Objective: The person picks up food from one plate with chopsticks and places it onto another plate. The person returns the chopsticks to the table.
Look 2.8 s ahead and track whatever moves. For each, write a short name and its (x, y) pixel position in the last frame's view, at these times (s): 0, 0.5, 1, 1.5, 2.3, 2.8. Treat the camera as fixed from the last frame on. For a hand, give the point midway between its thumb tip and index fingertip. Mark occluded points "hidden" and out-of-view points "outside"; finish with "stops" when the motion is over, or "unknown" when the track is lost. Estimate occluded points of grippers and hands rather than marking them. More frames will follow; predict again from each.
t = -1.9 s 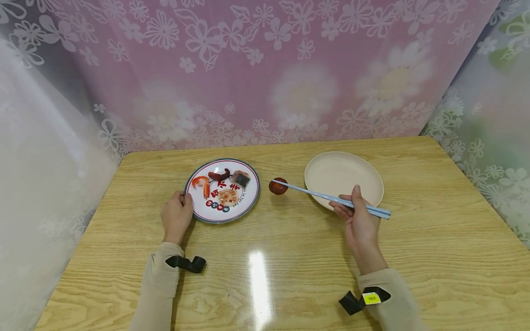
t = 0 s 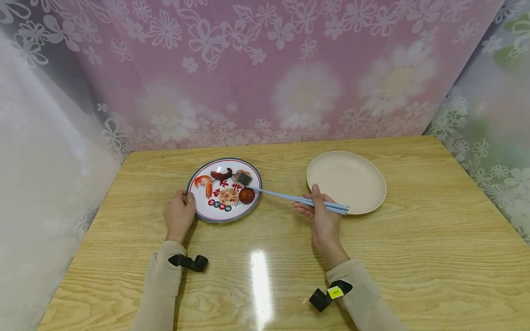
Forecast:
pair of light blue chopsticks: (296, 199) (296, 198) (309, 198) (292, 220) (288, 228) (291, 228)
right hand: (315, 190) (311, 192) (313, 194) (292, 221) (293, 236) (297, 237)

